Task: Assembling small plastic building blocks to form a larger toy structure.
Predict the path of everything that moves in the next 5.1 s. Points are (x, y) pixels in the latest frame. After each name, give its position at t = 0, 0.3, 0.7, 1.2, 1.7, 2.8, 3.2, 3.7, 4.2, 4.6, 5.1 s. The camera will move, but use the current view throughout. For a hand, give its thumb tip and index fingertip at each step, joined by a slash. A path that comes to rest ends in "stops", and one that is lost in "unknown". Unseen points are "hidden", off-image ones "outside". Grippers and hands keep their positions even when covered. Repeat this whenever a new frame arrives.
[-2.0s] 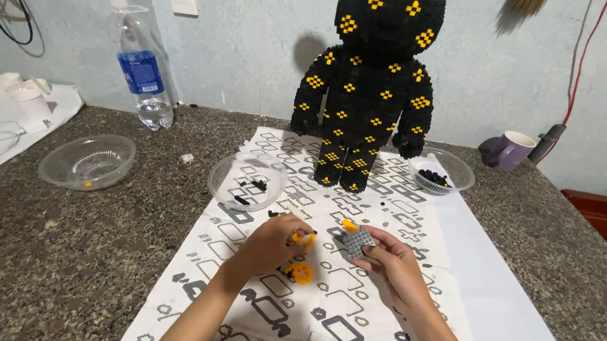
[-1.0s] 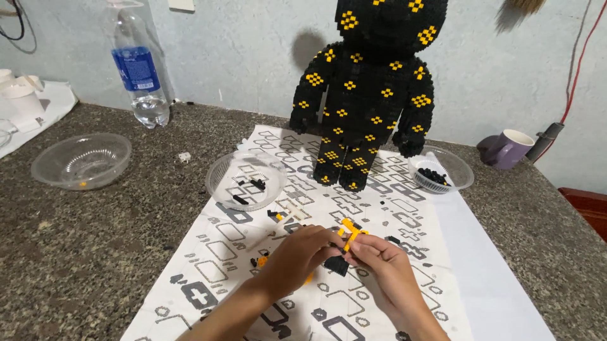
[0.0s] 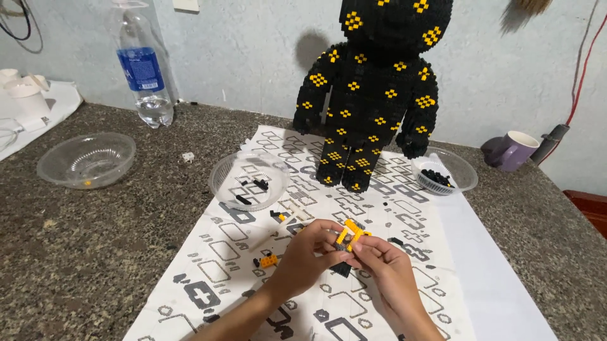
yellow block piece with black tip: (341, 236) (301, 231) (301, 231) (301, 231) (301, 231) (301, 231) (301, 231) (301, 231) (301, 231) (301, 231) hidden
short yellow block bar: (354, 241) (353, 239) (351, 232) (342, 228) (344, 228) (350, 234) (329, 219) (300, 222) stops
left hand: (346, 254)/(335, 252) (355, 259)/(350, 256) (334, 234)/(329, 216) (341, 243)/(341, 231) (337, 237)/(341, 231) (339, 244)/(345, 238) (318, 221)/(327, 217) (340, 243)/(345, 240) (341, 241)/(345, 240) (344, 244)/(350, 243) (320, 219)/(325, 222)
right hand: (355, 246)/(353, 242) (357, 248)/(353, 244) (355, 244)/(354, 231) (345, 251)/(346, 236) (349, 249)/(348, 239) (350, 250)/(355, 236) (355, 245)/(357, 232) (349, 251)/(354, 234) (352, 248)/(354, 232) (360, 243)/(361, 232) (342, 250)/(342, 224)

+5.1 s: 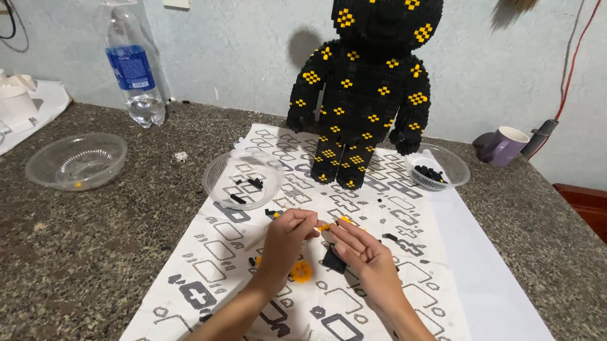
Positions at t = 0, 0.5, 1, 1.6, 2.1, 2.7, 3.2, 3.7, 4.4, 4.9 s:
dark grey studded plate: (334, 260) (338, 252) (341, 253) (345, 237) (343, 240) (342, 243) stops
left hand: (315, 216)/(321, 220) (326, 226)/(328, 234) (335, 240)/(335, 246) (330, 230)/(335, 231) (328, 226)/(327, 240) (327, 232)/(331, 224) (328, 233)/(331, 228) stops
right hand: (338, 247)/(338, 221) (327, 266)/(337, 233) (345, 249)/(353, 220) (344, 245)/(345, 228) (343, 248)/(344, 230) stops

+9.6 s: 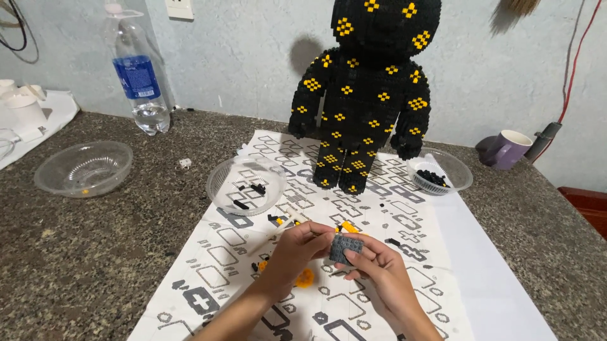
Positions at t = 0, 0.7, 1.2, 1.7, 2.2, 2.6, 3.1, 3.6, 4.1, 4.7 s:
dark grey studded plate: (345, 249) (348, 251) (345, 251) (344, 253) (337, 263) (335, 267) stops
white block piece: hidden (288, 220) (288, 220) (288, 220) (302, 227) (315, 234) (331, 243) (333, 251) (328, 256) (331, 248)
left hand: (332, 234)/(336, 237) (334, 237)/(341, 236) (333, 239)/(339, 235) (335, 242)/(341, 238) (281, 229)/(288, 238) (269, 227)/(280, 227) (319, 244)/(318, 253) (324, 252)/(321, 258) (320, 258)/(313, 261) (320, 248)/(321, 255)
right hand: (346, 254)/(342, 236) (348, 254)/(343, 235) (346, 252)/(342, 241) (345, 254)/(340, 243) (337, 266)/(337, 250) (329, 275)/(330, 254) stops

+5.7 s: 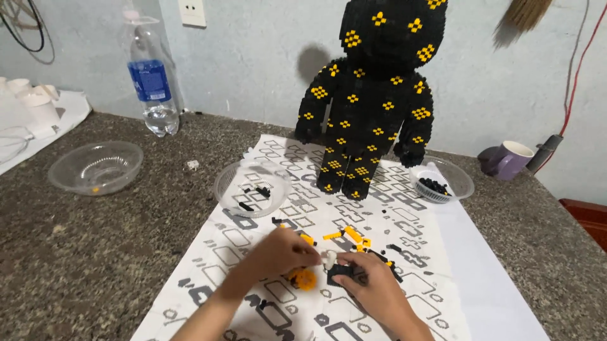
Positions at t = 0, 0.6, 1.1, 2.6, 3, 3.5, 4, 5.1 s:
dark grey studded plate: (340, 274) (349, 272) (331, 250) (334, 248) (336, 246) (338, 247) (337, 249) (352, 250)
left hand: (322, 260)/(320, 261) (292, 230)/(296, 220) (319, 240)/(320, 238) (323, 241)/(327, 238) (322, 237)/(328, 236) (324, 236)/(329, 236) (326, 242)/(328, 235) (303, 225)/(306, 224)
right hand: (334, 278)/(336, 257) (333, 277)/(331, 261) (332, 271)/(331, 260) (334, 263)/(329, 271) (338, 260)/(332, 270) (341, 259)/(336, 267) (339, 261)/(335, 267) (355, 250)/(352, 241)

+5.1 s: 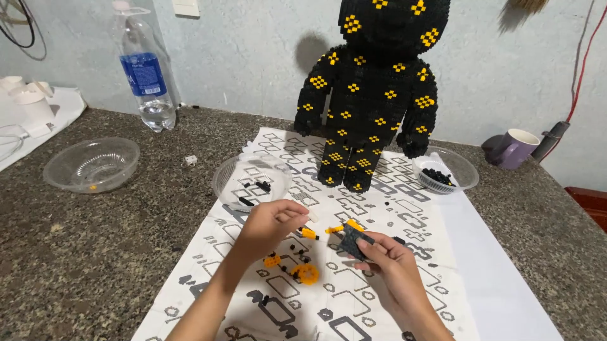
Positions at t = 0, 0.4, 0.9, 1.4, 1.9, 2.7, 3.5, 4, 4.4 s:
dark grey studded plate: (356, 242) (362, 237) (405, 225) (365, 240) (351, 259) (351, 265) stops
long thin yellow block bar: (335, 229) (335, 229) (335, 229) (335, 229) (335, 230) (338, 244) (333, 230) (309, 226) (302, 228)
left hand: (305, 218)/(308, 217) (295, 225)/(300, 234) (309, 244)/(312, 240) (319, 243)/(326, 238) (332, 253)/(335, 239) (347, 249)/(348, 246) (338, 240)/(340, 232) (303, 222)/(310, 222) (347, 254)/(349, 249)
right hand: (358, 243)/(355, 234) (367, 240)/(369, 232) (410, 226)/(409, 221) (372, 243)/(368, 234) (354, 257)/(352, 250) (353, 249)/(350, 245) (359, 247)/(358, 247) (357, 246)/(354, 239) (348, 252)/(349, 248)

